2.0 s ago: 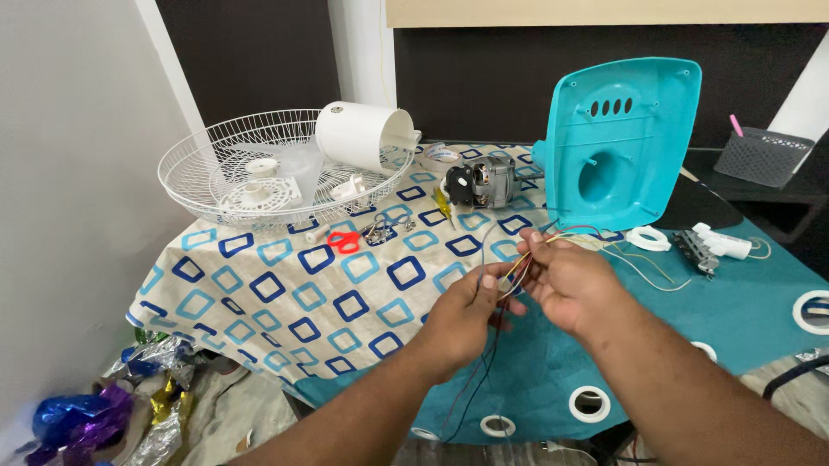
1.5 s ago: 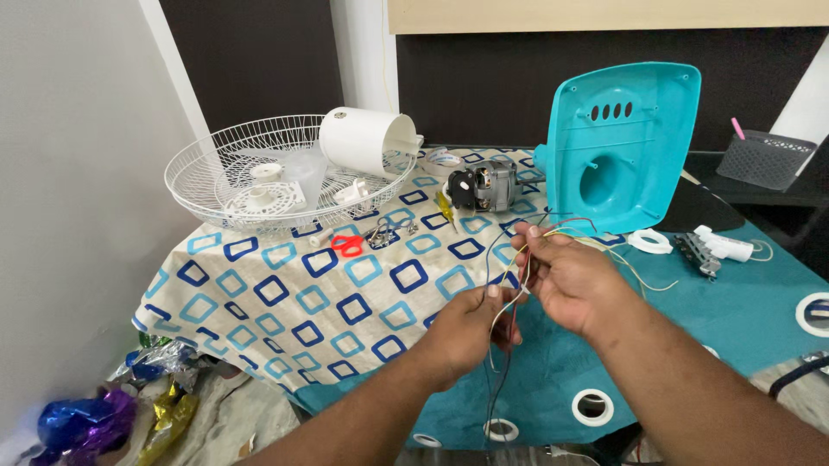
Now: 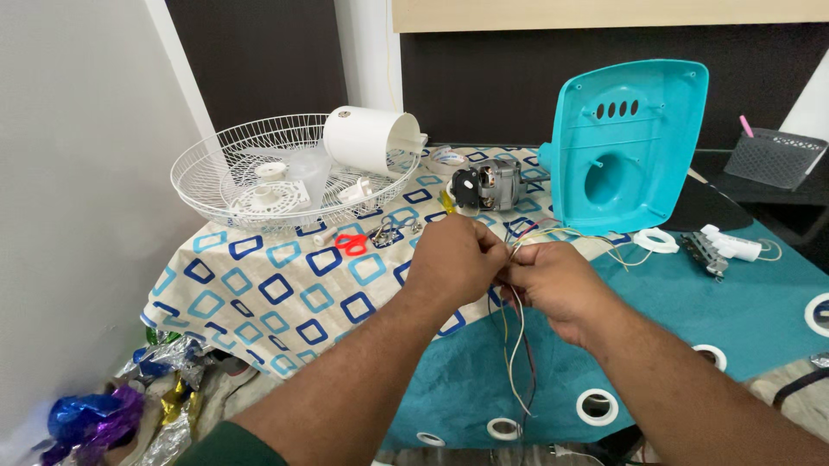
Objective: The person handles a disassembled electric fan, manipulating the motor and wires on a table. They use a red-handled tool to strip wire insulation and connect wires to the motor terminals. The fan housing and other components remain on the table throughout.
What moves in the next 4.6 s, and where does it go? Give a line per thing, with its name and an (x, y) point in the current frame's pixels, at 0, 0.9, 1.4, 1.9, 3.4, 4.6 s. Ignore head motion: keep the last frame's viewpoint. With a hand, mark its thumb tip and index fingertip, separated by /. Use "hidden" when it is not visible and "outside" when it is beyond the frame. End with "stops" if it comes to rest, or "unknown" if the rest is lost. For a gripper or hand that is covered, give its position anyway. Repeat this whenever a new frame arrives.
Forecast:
bundle of thin multicolored wires: (508, 269) (512, 265) (511, 266) (507, 264) (565, 279) (493, 262)
left hand: (500, 251)/(496, 254) (499, 247)/(500, 248) (490, 238)/(490, 248) (489, 234)/(491, 240) (310, 201)/(317, 204) (475, 220)/(483, 225)
right hand: (496, 269)/(491, 276) (516, 244)/(510, 250) (516, 242)/(505, 251) (510, 249)/(506, 258) (653, 238)/(645, 227) (505, 262)/(501, 259)

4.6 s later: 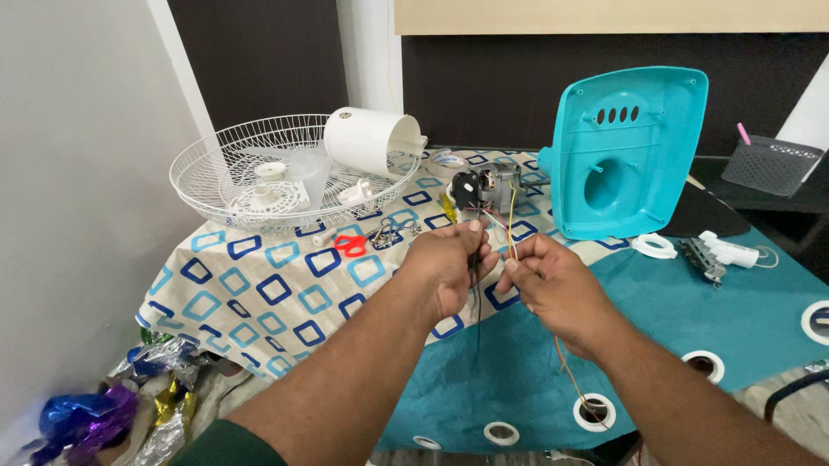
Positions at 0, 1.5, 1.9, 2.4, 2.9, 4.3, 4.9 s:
bundle of thin multicolored wires: (495, 265) (481, 282) (474, 286) (473, 279) (505, 274) (488, 286) (486, 287)
left hand: (477, 223)/(485, 228) (460, 217)/(474, 216) (462, 222)/(478, 230) (474, 233)/(484, 247) (500, 259)/(507, 272) (475, 213)/(485, 220) (474, 207)/(499, 213)
right hand: (507, 265)/(503, 263) (488, 292)/(490, 292) (476, 299)/(477, 305) (514, 236)/(487, 255) (545, 231)/(527, 231) (497, 244)/(499, 255) (489, 252)/(491, 264)

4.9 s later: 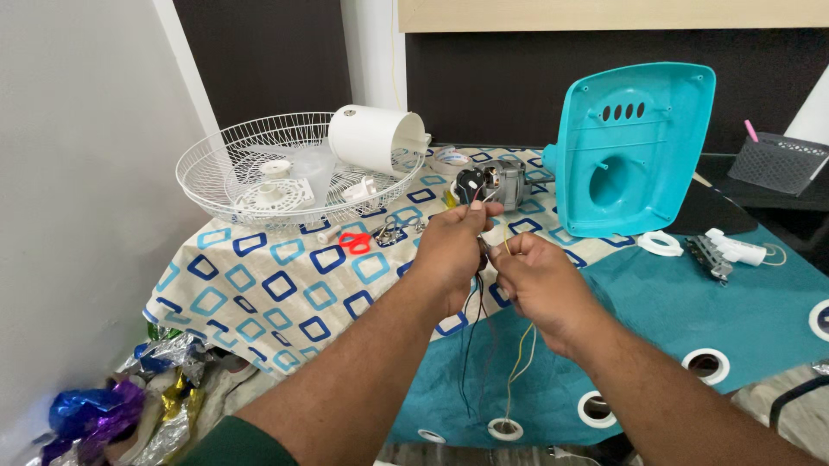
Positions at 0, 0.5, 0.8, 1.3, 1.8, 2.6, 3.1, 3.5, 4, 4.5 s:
bundle of thin multicolored wires: (490, 285) (492, 287) (488, 295) (487, 292) (492, 300) (481, 308) (475, 320) (468, 325) (466, 314) (482, 276)
left hand: (478, 204)/(503, 211) (464, 202)/(481, 215) (467, 199)/(487, 224) (474, 195)/(499, 221) (509, 213)/(521, 226) (501, 227)/(501, 249) (517, 250)/(496, 267) (515, 255)/(492, 266) (520, 229)/(528, 259) (514, 213)/(529, 239)
right hand: (493, 249)/(495, 262) (505, 248)/(496, 267) (511, 237)/(499, 232) (517, 220)/(514, 229) (507, 230)/(504, 236) (520, 220)/(503, 239) (527, 240)/(516, 247) (523, 247)/(507, 246) (529, 218)/(521, 232) (537, 202)/(519, 206)

